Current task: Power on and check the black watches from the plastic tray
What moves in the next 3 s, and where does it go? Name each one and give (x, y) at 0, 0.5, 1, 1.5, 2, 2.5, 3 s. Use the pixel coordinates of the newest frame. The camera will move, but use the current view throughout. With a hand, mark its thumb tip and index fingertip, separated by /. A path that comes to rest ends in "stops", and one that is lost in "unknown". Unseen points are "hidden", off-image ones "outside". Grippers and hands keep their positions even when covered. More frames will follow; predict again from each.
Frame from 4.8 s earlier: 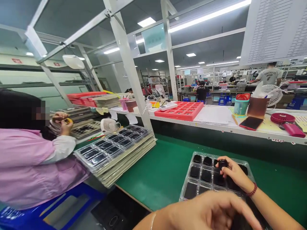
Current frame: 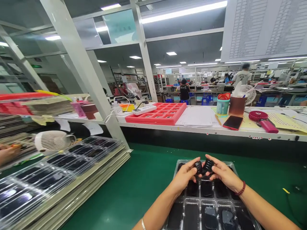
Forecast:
left hand: (199, 168)/(200, 158) (201, 171)/(202, 163) stops
right hand: (210, 167)/(206, 155) (210, 171)/(204, 163) (209, 173)/(204, 165) (208, 175)/(204, 166) (208, 174)/(203, 166) (210, 170)/(204, 161) (210, 175)/(204, 166)

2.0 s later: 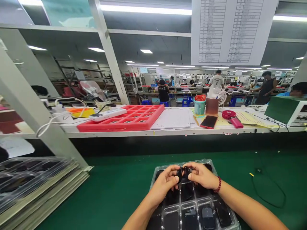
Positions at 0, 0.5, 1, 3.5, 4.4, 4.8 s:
black smartwatch: (180, 173) (176, 173) (174, 176) outside stops
black smartwatch: (187, 172) (186, 171) (187, 174) (171, 223) stops
black smartwatch: (190, 219) (190, 219) (190, 219) hidden (188, 176) (189, 178)
black smartwatch: (208, 217) (208, 217) (208, 217) (197, 177) (201, 173) (201, 175)
right hand: (187, 178)/(182, 169) (188, 173)/(183, 164) (190, 177)/(183, 169) (200, 177)/(194, 168) (200, 176)/(196, 167) (200, 177)/(196, 171)

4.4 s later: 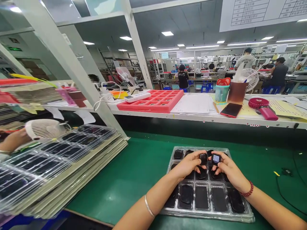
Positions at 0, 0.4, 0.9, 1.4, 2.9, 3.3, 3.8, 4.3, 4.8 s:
left hand: (203, 162)/(207, 153) (205, 164)/(208, 156) (206, 162)/(208, 156) (207, 164)/(208, 157) (205, 164)/(208, 160) (205, 164)/(208, 160) (205, 163)/(207, 158) (204, 163)/(207, 158) (205, 167)/(206, 156)
right hand: (216, 162)/(212, 153) (216, 163)/(211, 157) (216, 164)/(212, 157) (215, 163)/(212, 159) (215, 163)/(211, 161) (214, 163)/(211, 161) (216, 163)/(211, 158) stops

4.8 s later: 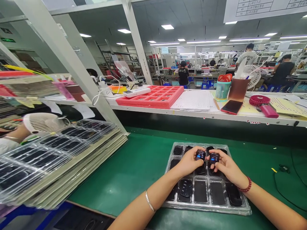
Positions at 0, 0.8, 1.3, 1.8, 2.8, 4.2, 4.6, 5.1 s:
right hand: (213, 163)/(210, 153) (213, 162)/(210, 152) (214, 160)/(209, 155) (214, 160)/(210, 156) (214, 161)/(210, 153) (214, 162)/(210, 153) (214, 162)/(210, 153) (215, 158)/(211, 146)

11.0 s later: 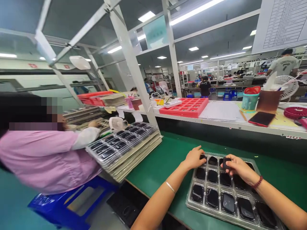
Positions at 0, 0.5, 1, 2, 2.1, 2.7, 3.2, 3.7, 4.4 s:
black smartwatch: (203, 157) (213, 159) (220, 164) (210, 155) (211, 156) (216, 158) (215, 157) (214, 160) (214, 161)
black smartwatch: (226, 163) (226, 163) (226, 162) (227, 156) (227, 156) (226, 159) (226, 158) (230, 162) (228, 162)
left hand: (204, 161)/(204, 156) (216, 163)/(216, 155) (218, 165)/(221, 161) (214, 156)/(217, 156) (214, 154)/(218, 154) (215, 156)/(218, 154) (215, 163)/(218, 154) (215, 156)/(217, 157) (219, 160)/(219, 159)

